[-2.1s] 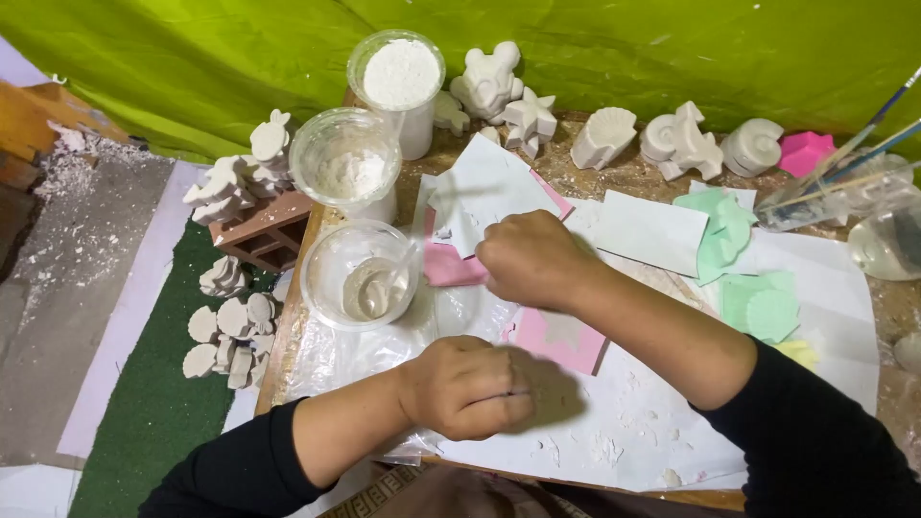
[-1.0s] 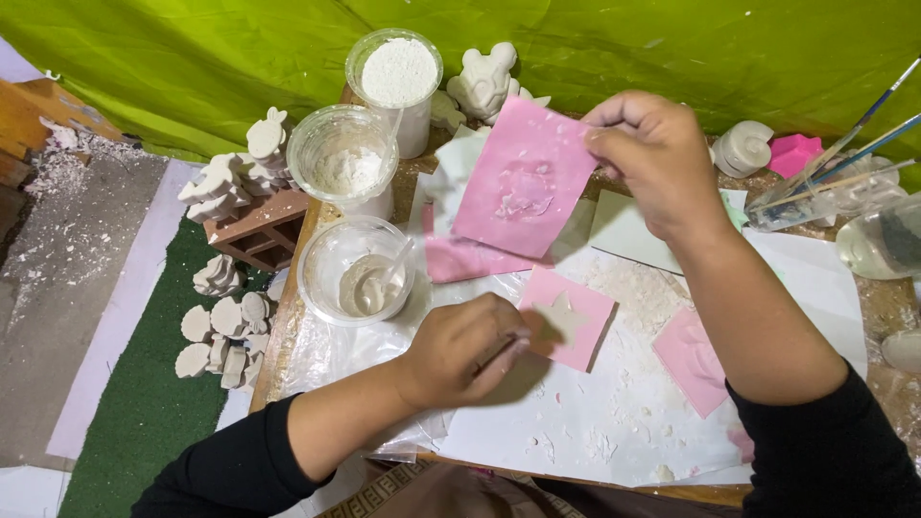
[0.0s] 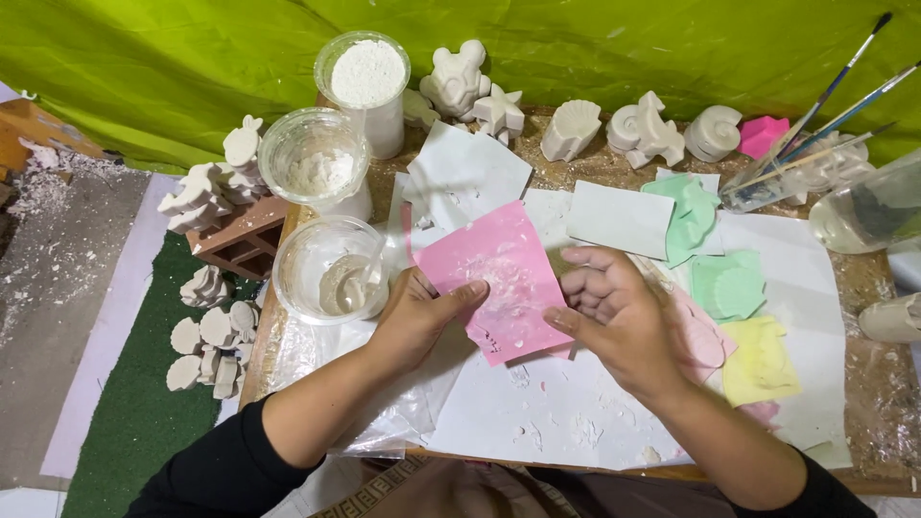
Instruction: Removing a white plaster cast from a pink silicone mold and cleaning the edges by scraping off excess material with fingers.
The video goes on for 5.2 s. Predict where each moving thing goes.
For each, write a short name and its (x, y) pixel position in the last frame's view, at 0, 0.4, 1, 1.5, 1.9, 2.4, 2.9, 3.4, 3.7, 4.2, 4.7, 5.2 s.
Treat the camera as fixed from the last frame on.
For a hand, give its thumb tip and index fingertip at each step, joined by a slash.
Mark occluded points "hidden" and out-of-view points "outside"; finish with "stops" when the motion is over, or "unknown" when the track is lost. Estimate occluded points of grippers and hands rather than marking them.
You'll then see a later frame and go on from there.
pink paper sheet with wet stain: (497, 282) (587, 217) (552, 312) (585, 315) (555, 310) (546, 308) (547, 309) (546, 310) (539, 308) stops
left hand: (491, 284)/(494, 278) (485, 301)/(484, 242) (442, 275)/(520, 282) (529, 340)/(537, 302) (511, 331)/(516, 302) (504, 326)/(502, 291) (498, 335)/(488, 292) (497, 319)/(491, 284) stops
right hand: (548, 313)/(569, 253) (616, 272)/(633, 264) (599, 345)/(597, 350) (643, 314)/(626, 308) (594, 315)/(587, 304) (588, 313)/(580, 302) (603, 314)/(598, 288) (575, 322)/(560, 281) (562, 377)/(537, 298) (557, 383)/(528, 303) (552, 386)/(522, 310) (553, 376)/(529, 295)

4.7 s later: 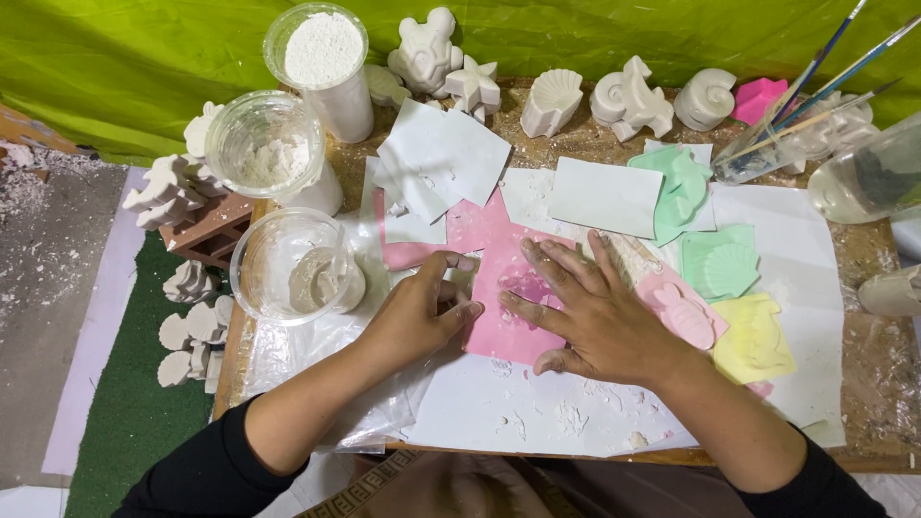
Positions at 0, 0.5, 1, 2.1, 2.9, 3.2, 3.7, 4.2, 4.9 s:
pink paper sheet with wet stain: (517, 295) (518, 296) (518, 296) (516, 309) (516, 306) (515, 303) (511, 342) stops
pink paper sheet with hole: (460, 229) (460, 229) (460, 229) (444, 236) (445, 213) (481, 210) (527, 270) (531, 290) (653, 140)
left hand: (472, 312)/(472, 270) (471, 312)/(472, 271) (471, 308)/(472, 271) (471, 318)/(452, 291) (483, 317)/(461, 296) (481, 309)/(470, 284) (441, 271)/(455, 237) (479, 314)/(488, 294) (470, 288)/(475, 259)
right hand: (530, 377)/(498, 298) (532, 366)/(505, 282) (530, 372)/(501, 287) (460, 249)/(475, 248) (472, 185)/(483, 195) (549, 194)/(528, 194) (598, 284)/(581, 265) (580, 312)/(571, 298) (712, 192)/(703, 187)

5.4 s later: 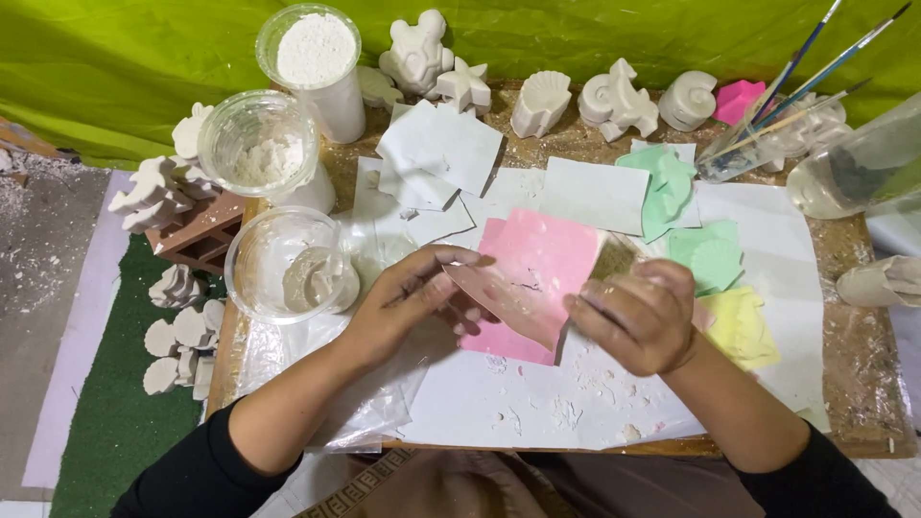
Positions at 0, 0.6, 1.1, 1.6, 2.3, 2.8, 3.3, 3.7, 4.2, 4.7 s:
pink paper sheet with hole: (530, 273) (522, 239) (530, 240) (519, 249) stops
left hand: (450, 278)/(484, 258) (470, 300)/(484, 264) (482, 320)/(488, 284) (481, 316)/(486, 284) (480, 312)/(486, 280) (477, 313)/(484, 282) (475, 313)/(483, 283) (480, 313)/(490, 283) stops
right hand: (572, 293)/(573, 301) (566, 250)/(571, 234) (563, 254)/(573, 235) (525, 339)/(518, 269) (518, 371)/(502, 284) (518, 375)/(498, 290) (521, 362)/(511, 273) (518, 373)/(500, 286) (513, 376)/(494, 295) (516, 362)/(502, 280)

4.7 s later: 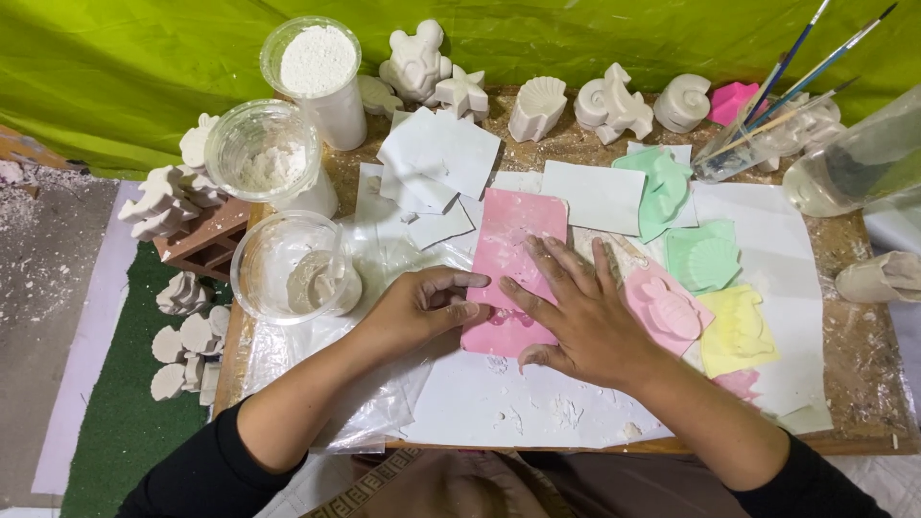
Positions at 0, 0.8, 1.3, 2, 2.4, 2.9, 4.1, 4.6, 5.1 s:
pink paper sheet with hole: (517, 252) (517, 252) (517, 252) (518, 251) (519, 252) (519, 251) (521, 251) (515, 268) (518, 279)
left hand: (478, 315)/(489, 286) (477, 314)/(487, 287) (477, 300)/(487, 283) (476, 303)/(488, 283) (481, 316)/(487, 286) (481, 319)/(486, 287) (475, 321)/(466, 248) (471, 306)/(472, 249) (474, 311)/(474, 254)
right hand: (515, 363)/(500, 282) (520, 346)/(518, 263) (515, 363)/(502, 282) (553, 325)/(525, 316) (541, 332)/(505, 327) (543, 339)/(495, 323) (561, 301)/(551, 300) (542, 333)/(530, 335) (525, 390)/(506, 304)

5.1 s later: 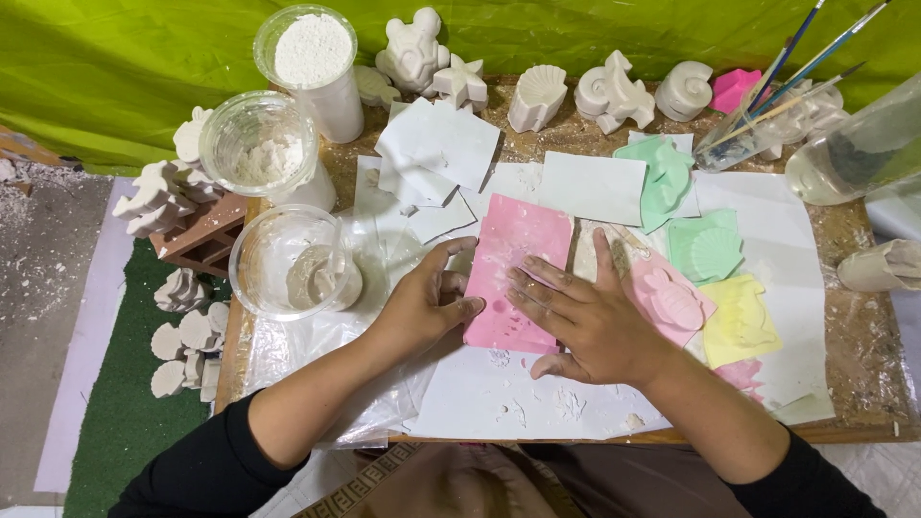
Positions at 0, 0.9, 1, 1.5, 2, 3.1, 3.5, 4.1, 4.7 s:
pink paper sheet with hole: (520, 270) (518, 271) (518, 271) (517, 273) (518, 274) (522, 274) (541, 273) (550, 286) (545, 278)
left hand: (475, 303)/(474, 246) (473, 304)/(488, 274) (472, 305)/(487, 275) (474, 305)/(487, 275) (474, 306)/(487, 276) (494, 305)/(488, 276) (522, 290)/(513, 266) (525, 312)/(519, 284) (502, 293)/(491, 279)
right hand: (527, 382)/(507, 296) (521, 368)/(499, 281) (529, 354)/(515, 265) (522, 354)/(515, 265) (533, 329)/(526, 266) (544, 299)/(551, 265) (565, 288)/(572, 255) (579, 311)/(574, 288) (583, 296)/(577, 290)

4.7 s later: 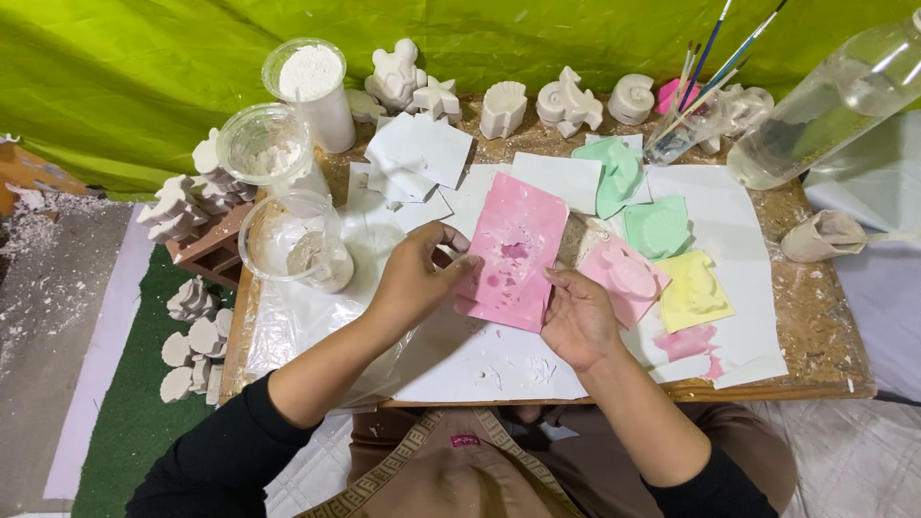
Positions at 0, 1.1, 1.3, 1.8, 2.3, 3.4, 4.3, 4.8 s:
left hand: (472, 260)/(462, 249) (492, 287)/(501, 282) (503, 291)/(508, 287) (514, 320)/(512, 315) (532, 324)/(534, 261) (536, 339)/(530, 244) (526, 289)/(499, 192) (503, 244)/(503, 243)
right hand: (550, 271)/(545, 267) (554, 262)/(549, 263) (555, 263)/(544, 265) (598, 235)/(537, 243) (591, 230)/(530, 237) (597, 228)/(533, 239) (593, 226)/(536, 234) (554, 247)/(542, 240)

